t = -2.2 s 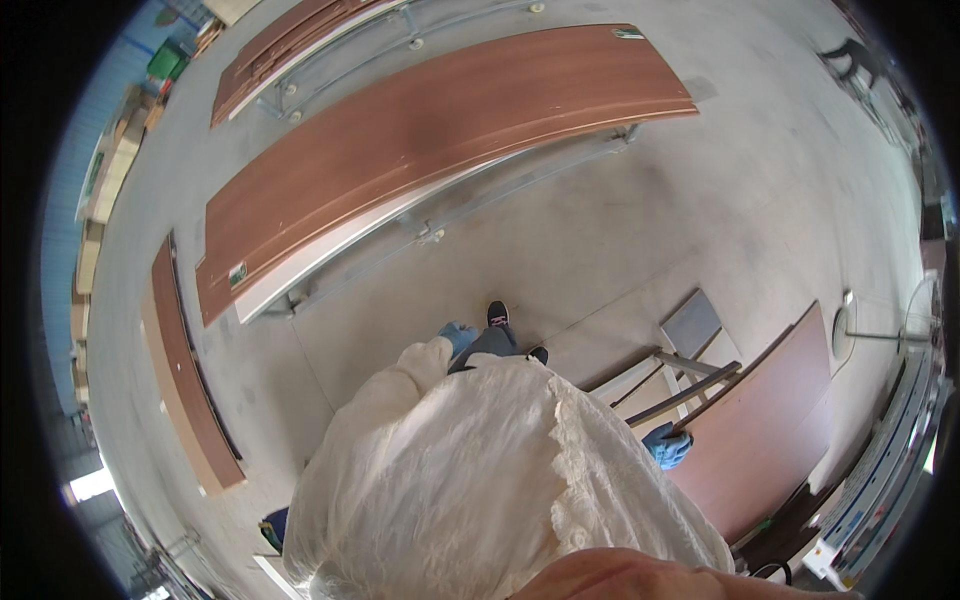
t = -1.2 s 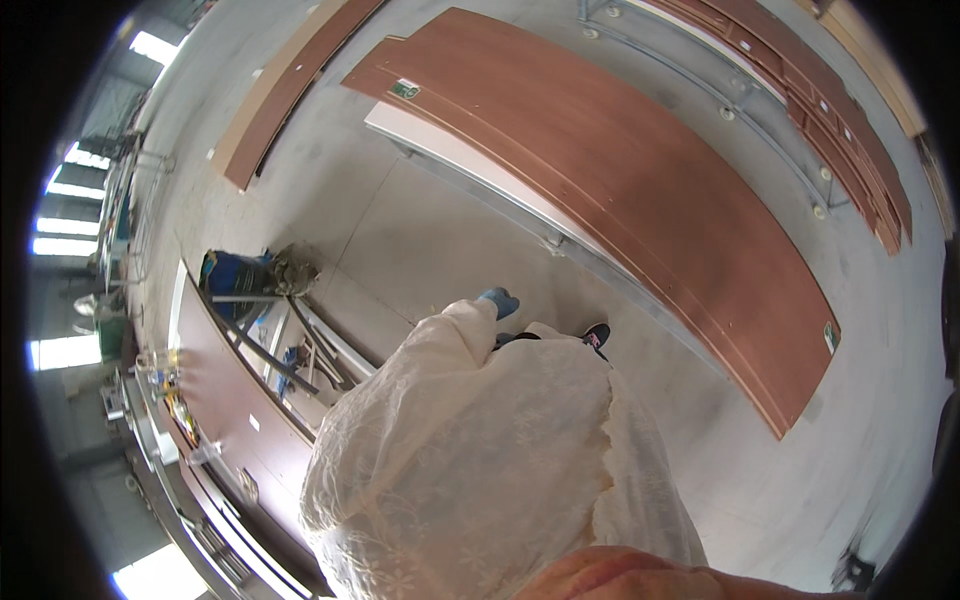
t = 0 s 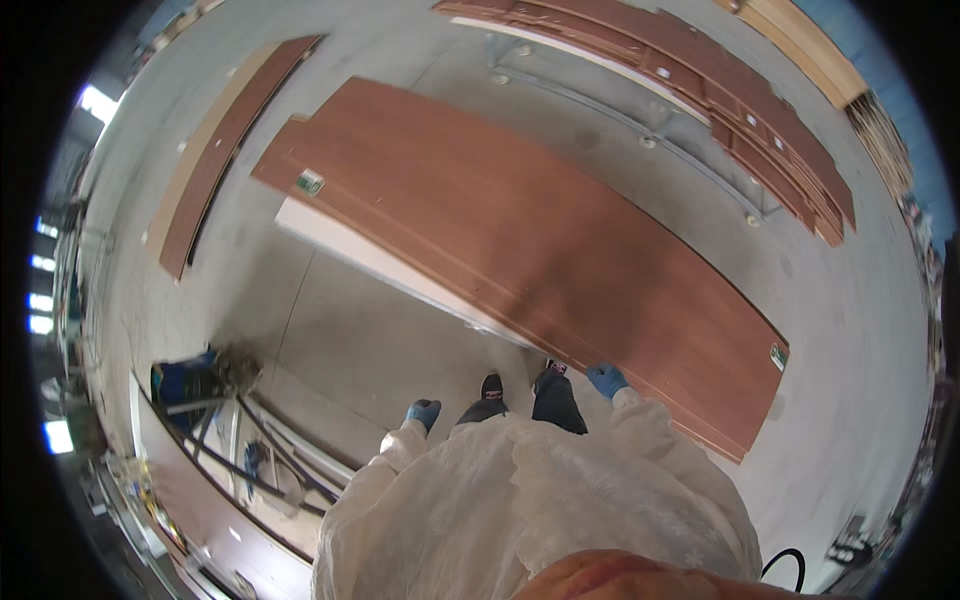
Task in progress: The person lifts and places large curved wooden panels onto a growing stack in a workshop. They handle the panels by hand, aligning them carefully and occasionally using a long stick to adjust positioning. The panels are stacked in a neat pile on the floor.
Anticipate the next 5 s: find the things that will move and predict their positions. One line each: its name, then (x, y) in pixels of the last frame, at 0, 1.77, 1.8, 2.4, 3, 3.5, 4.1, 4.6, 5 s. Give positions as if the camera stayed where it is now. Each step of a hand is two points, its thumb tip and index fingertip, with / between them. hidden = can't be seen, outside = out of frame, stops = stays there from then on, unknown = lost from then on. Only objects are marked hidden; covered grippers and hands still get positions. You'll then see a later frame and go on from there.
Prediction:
left hand: (438, 402)/(433, 406) (485, 330)/(483, 337) (485, 329)/(482, 337) (480, 311)/(481, 318) (480, 311)/(483, 316) (491, 322)/(492, 327) (473, 408)/(475, 414) (424, 402)/(428, 406) (336, 448)/(343, 449)
right hand: (589, 368)/(595, 374) (603, 289)/(606, 291) (604, 291)/(607, 294) (606, 298)/(611, 303) (606, 293)/(610, 295) (621, 287)/(626, 289) (584, 298)/(590, 295) (525, 316)/(533, 317) (431, 326)/(440, 324)

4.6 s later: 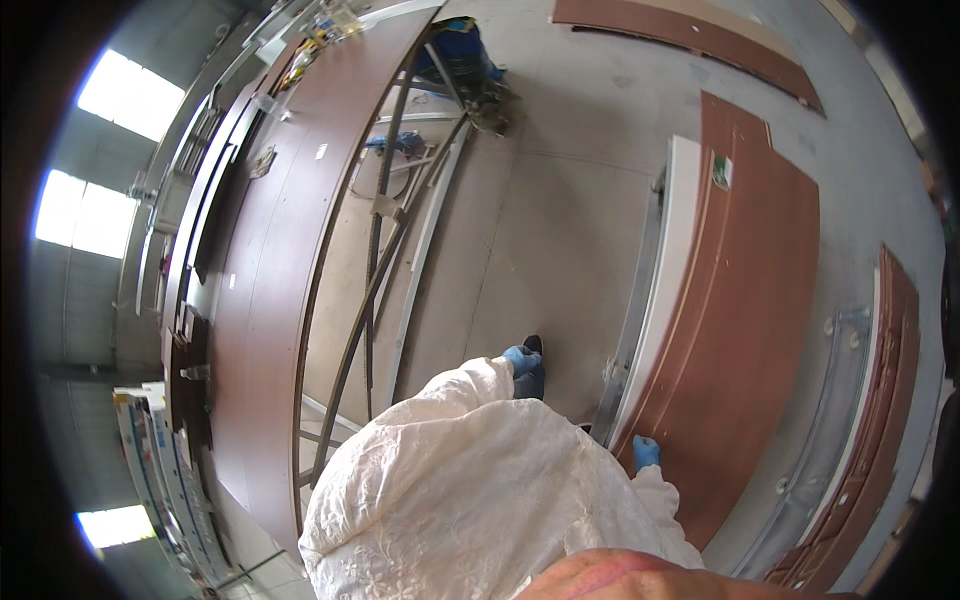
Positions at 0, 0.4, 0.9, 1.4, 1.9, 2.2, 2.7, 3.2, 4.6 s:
green tape measure: hidden hidden hidden hidden hidden hidden hidden (205, 431) (342, 272)
left hand: (541, 357)/(534, 358) (466, 268)/(464, 271) (326, 355)/(313, 361) (230, 398)/(218, 408) (220, 403)/(221, 411) (216, 408)/(217, 417) (209, 399)/(210, 406) (205, 423)/(209, 436) (336, 235)/(356, 236)
right hand: (636, 433)/(634, 439) (616, 344)/(617, 351) (436, 221)/(436, 213) (245, 311)/(243, 302) (248, 321)/(244, 311) (247, 322)/(245, 310) (248, 322)/(245, 311) (249, 323)/(246, 311) (343, 249)/(347, 255)

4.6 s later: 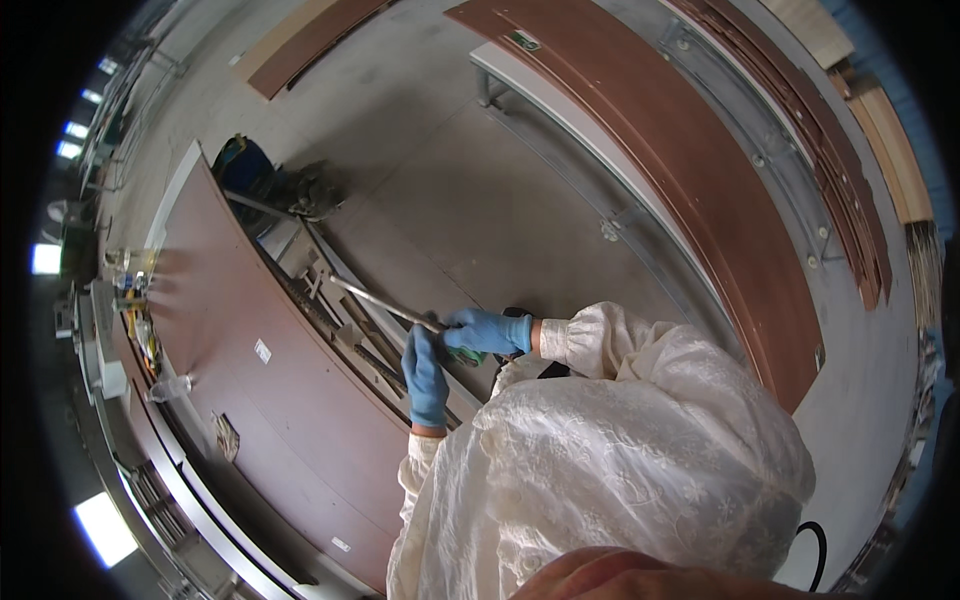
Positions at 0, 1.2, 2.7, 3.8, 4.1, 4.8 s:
green tape measure: (465, 354) (545, 256) (625, 282) (684, 315) (721, 320) (770, 324)
left hand: (425, 334)/(433, 318) (518, 219)/(541, 221) (637, 269)/(623, 254) (706, 318)/(692, 324) (734, 323)/(721, 326) (781, 324)/(771, 326)
right hand: (440, 339)/(443, 343) (573, 271)/(568, 272) (660, 241)/(646, 240) (766, 348)/(758, 340) (779, 366)/(772, 358) (770, 412)/(759, 409)

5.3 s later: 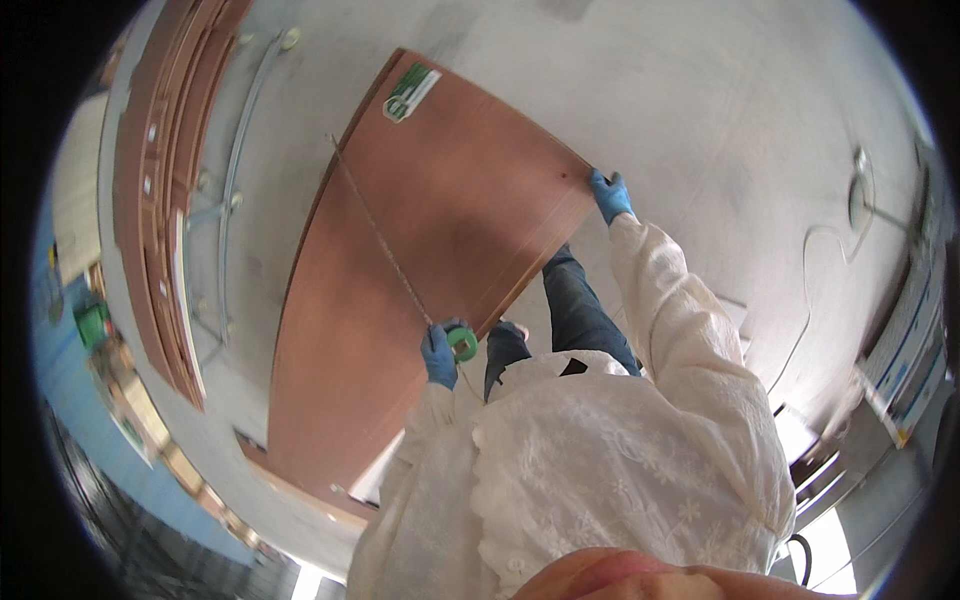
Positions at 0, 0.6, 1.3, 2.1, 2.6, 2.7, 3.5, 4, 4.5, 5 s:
green tape measure: (461, 343) (468, 350) (451, 374) (441, 378) (444, 374) (444, 371) (447, 377) (463, 367) (503, 295) (514, 290)
long brown wooden panel with green sticker: (360, 315) (346, 358) (381, 327) (360, 348) (362, 345) (364, 340) (387, 312) (400, 301) (381, 294) (370, 293)
left hand: (436, 326)/(454, 325) (443, 360)/(451, 351) (433, 392)/(441, 379) (423, 385)/(427, 380) (425, 381)/(428, 377) (426, 380)/(429, 375) (426, 383)/(430, 374) (461, 360)/(461, 358) (485, 296)/(494, 283) (489, 291)/(498, 280)
right hand: (595, 173)/(611, 179) (564, 187)/(557, 198) (558, 198)/(548, 207) (561, 190)/(548, 193) (555, 188)/(544, 191) (552, 188)/(542, 192) (562, 195)/(555, 207) (599, 184)/(603, 193) (567, 113)/(574, 121) (524, 94)/(545, 107)

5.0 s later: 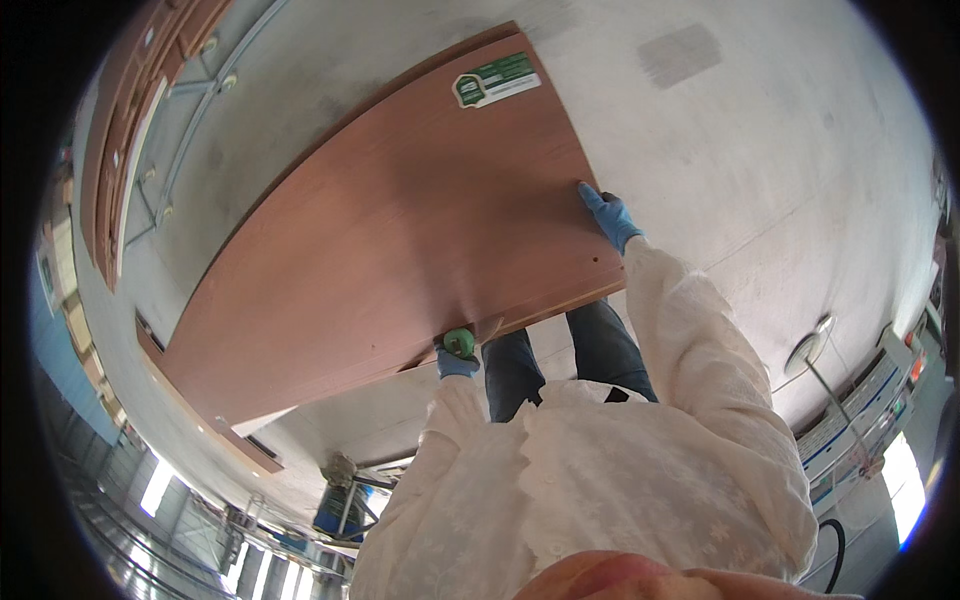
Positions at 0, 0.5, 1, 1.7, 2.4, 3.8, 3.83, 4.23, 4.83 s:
green tape measure: (459, 343) (473, 332) (475, 320) (480, 318) (489, 353) (582, 494) (585, 496) (610, 536) (612, 531)
long brown wooden panel with green sticker: (315, 285) (307, 295) (295, 313) (317, 309) (309, 321) (296, 315) stops
left hand: (435, 335)/(447, 327) (440, 331)/(456, 324) (443, 326)/(457, 321) (444, 326)/(458, 324) (454, 368)/(469, 358) (570, 515)/(578, 502) (574, 518)/(583, 506) (612, 538)/(614, 540) (609, 541)/(604, 534)
right hand: (580, 187)/(589, 201) (586, 171)/(591, 183) (590, 159)/(594, 167) (591, 155)/(597, 161) (586, 154)/(597, 160) (536, 267)/(513, 234) (535, 269)/(511, 236) (536, 252)/(510, 214) (538, 265)/(511, 231)

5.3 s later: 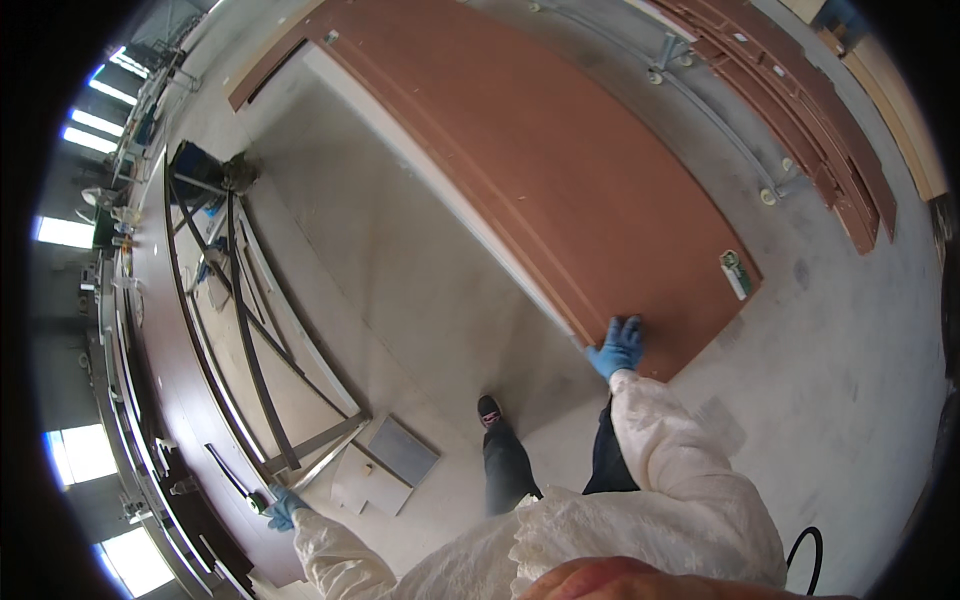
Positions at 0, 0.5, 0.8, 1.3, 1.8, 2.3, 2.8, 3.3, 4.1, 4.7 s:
small brown wooden panel: hidden hidden (698, 7) (698, 7) (698, 7) (698, 7) (698, 7) (698, 7) (705, 14) outside
left hand: (270, 480)/(269, 509) (595, 378)/(564, 355) (639, 362)/(607, 341) (691, 338)/(658, 330) (699, 300)/(675, 306) (706, 230)/(686, 239) (705, 118)/(699, 124) (680, 19)/(676, 26) (688, 18)/(674, 23) outside/(648, 0)
right hand: (593, 349)/(620, 317) (693, 379)/(698, 367) (728, 426)/(730, 423) (806, 371)/(805, 369) (826, 273)/(822, 270) (828, 235)/(825, 235) (779, 125)/(775, 128) (729, 55)/(725, 67) (704, 37)/(696, 37) (697, 18)/(703, 34)

